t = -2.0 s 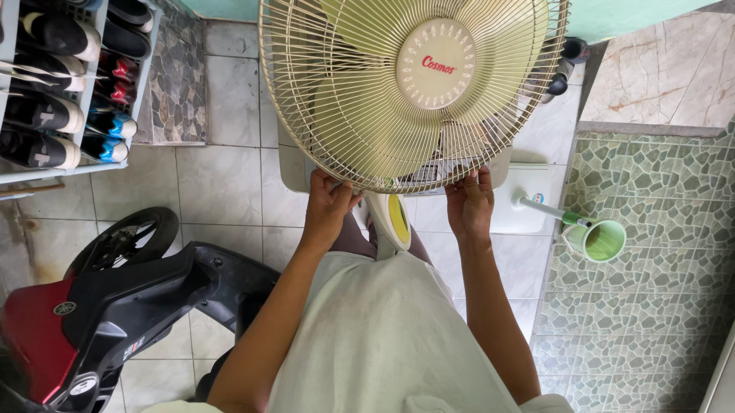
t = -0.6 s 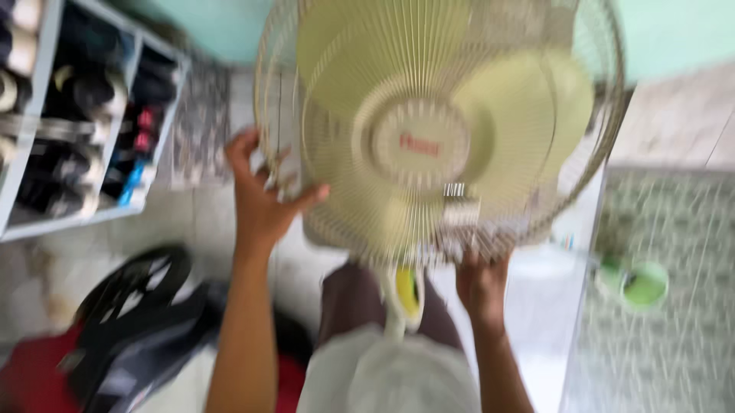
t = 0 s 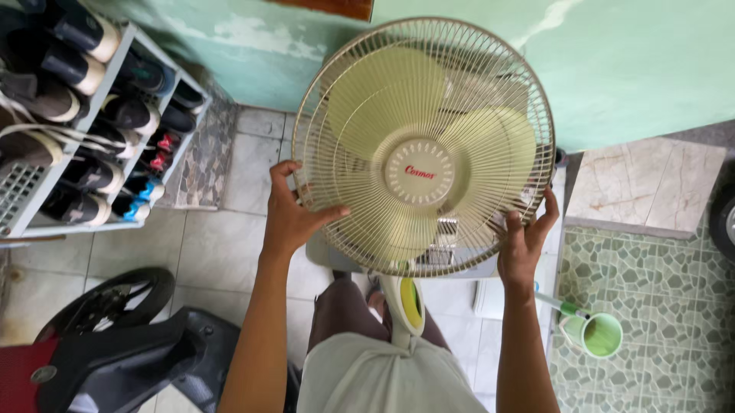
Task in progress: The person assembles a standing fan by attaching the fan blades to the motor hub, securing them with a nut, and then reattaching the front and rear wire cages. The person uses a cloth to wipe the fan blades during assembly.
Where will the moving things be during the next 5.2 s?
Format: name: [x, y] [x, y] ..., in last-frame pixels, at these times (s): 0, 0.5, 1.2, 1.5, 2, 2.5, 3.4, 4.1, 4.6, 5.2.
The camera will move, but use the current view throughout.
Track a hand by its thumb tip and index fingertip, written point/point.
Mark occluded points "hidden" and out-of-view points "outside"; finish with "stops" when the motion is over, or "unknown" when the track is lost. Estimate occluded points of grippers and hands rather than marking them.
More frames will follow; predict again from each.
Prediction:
Cosmos fan with wire cage: [419, 170] [425, 173] [421, 175] [415, 176] [432, 172] [437, 157] [424, 167] [434, 171] [430, 172] [428, 174]
left hand: [345, 213]/[298, 169] [346, 216]/[302, 170] [332, 220]/[294, 195] [328, 224]/[289, 202] [332, 226]/[286, 198] [376, 275]/[366, 265] [380, 280]/[380, 278] [387, 288]/[386, 284] [388, 288]/[388, 282] [394, 291]/[394, 284]
right hand: [516, 216]/[545, 192] [527, 202]/[536, 190] [531, 180]/[532, 180] [529, 172]/[530, 172] [526, 188]/[540, 167] [527, 210]/[509, 183] [518, 220]/[500, 191] [520, 219]/[499, 196] [524, 218]/[519, 195] [524, 218]/[519, 196]

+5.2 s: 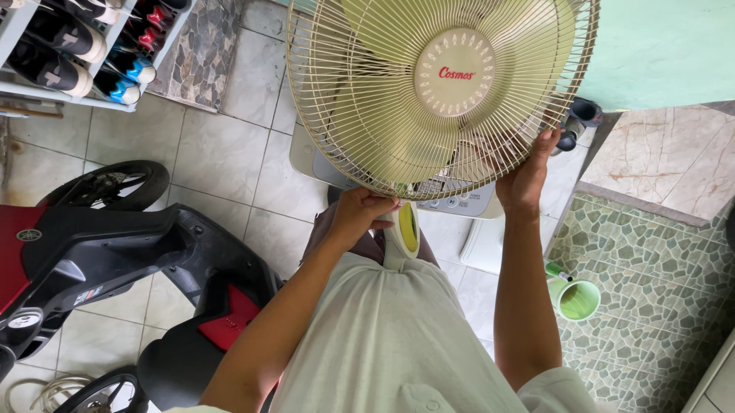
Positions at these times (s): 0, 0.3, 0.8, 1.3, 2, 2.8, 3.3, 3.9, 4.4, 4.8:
Cosmos fan with wire cage: [455, 72] [454, 74] [455, 76] [456, 73] [463, 90] [461, 78] [458, 70] [461, 66] [480, 56] [475, 47]
left hand: [395, 201]/[396, 195] [402, 204]/[404, 197] [412, 205]/[413, 199] [404, 198]/[406, 191] [402, 199]/[404, 194] [399, 201]/[403, 196] [403, 207]/[402, 192] [406, 198]/[402, 181] [333, 80]/[335, 72] outside
right hand: [554, 137]/[553, 115] [560, 131]/[544, 105] [561, 130]/[533, 106] [580, 96]/[594, 85] [596, 50]/[621, 34] [605, 76]/[635, 39] [543, 146]/[545, 122] [552, 160]/[564, 136] [567, 160]/[562, 140] [572, 142]/[565, 139]

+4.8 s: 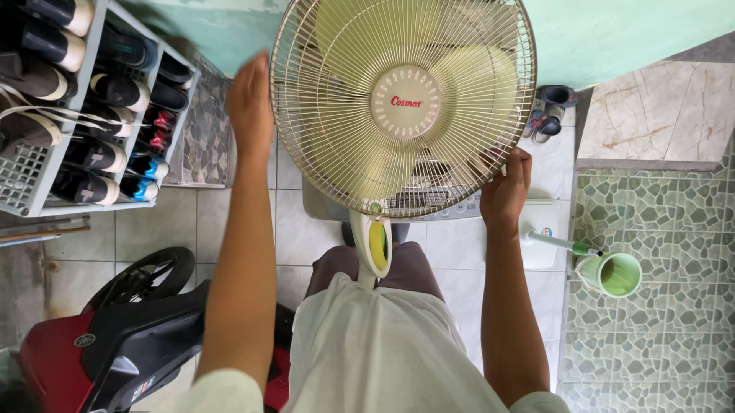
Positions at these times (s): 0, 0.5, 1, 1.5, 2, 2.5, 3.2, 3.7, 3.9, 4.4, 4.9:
Cosmos fan with wire cage: [404, 102] [394, 111] [392, 111] [391, 118] [392, 109] [379, 100] [397, 108] [397, 110] [410, 114] [429, 123] [398, 138]
red-handled screwdriver: hidden hidden hidden hidden hidden hidden hidden [519, 185] [499, 184] [496, 174] hidden
left hand: [263, 71]/[263, 57] [284, 15]/[292, 8] [286, 18]/[296, 8] [293, 12]/[301, 15] [385, 144]/[363, 87] [381, 135]/[354, 85] [385, 149]/[359, 100] [387, 153]/[354, 102] [378, 166]/[345, 118] [373, 223]/[373, 212] [365, 218]/[361, 204]
right hand: [516, 157]/[509, 156] [522, 100]/[516, 90] [526, 102]/[506, 92] [523, 109]/[509, 93] [524, 116]/[512, 105] [483, 149]/[492, 134] [521, 53]/[520, 60] [512, 184]/[505, 188] [481, 186]/[482, 175] [483, 176]/[480, 162] [451, 165]/[453, 150]

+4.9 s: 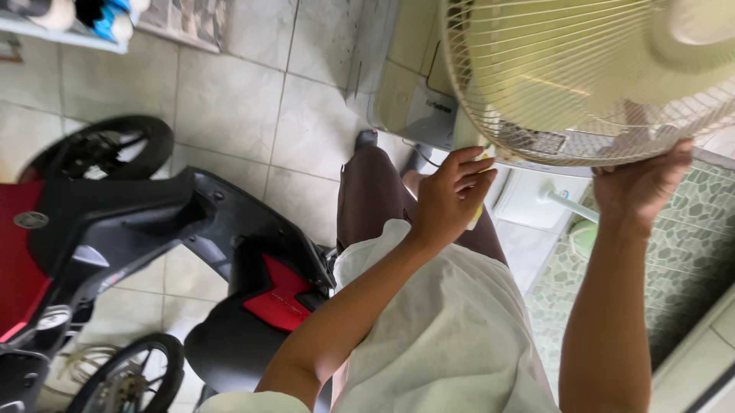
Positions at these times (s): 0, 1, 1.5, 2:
Cosmos fan with wire cage: [609, 63] [577, 57] [562, 82] [529, 121]
left hand: [491, 179]/[484, 152] [463, 149]/[467, 122] [482, 170]/[484, 162] [497, 184]/[490, 178]
right hand: [689, 152]/[661, 109] [723, 126]/[676, 87] [680, 154]/[661, 87] [712, 180]/[650, 175]

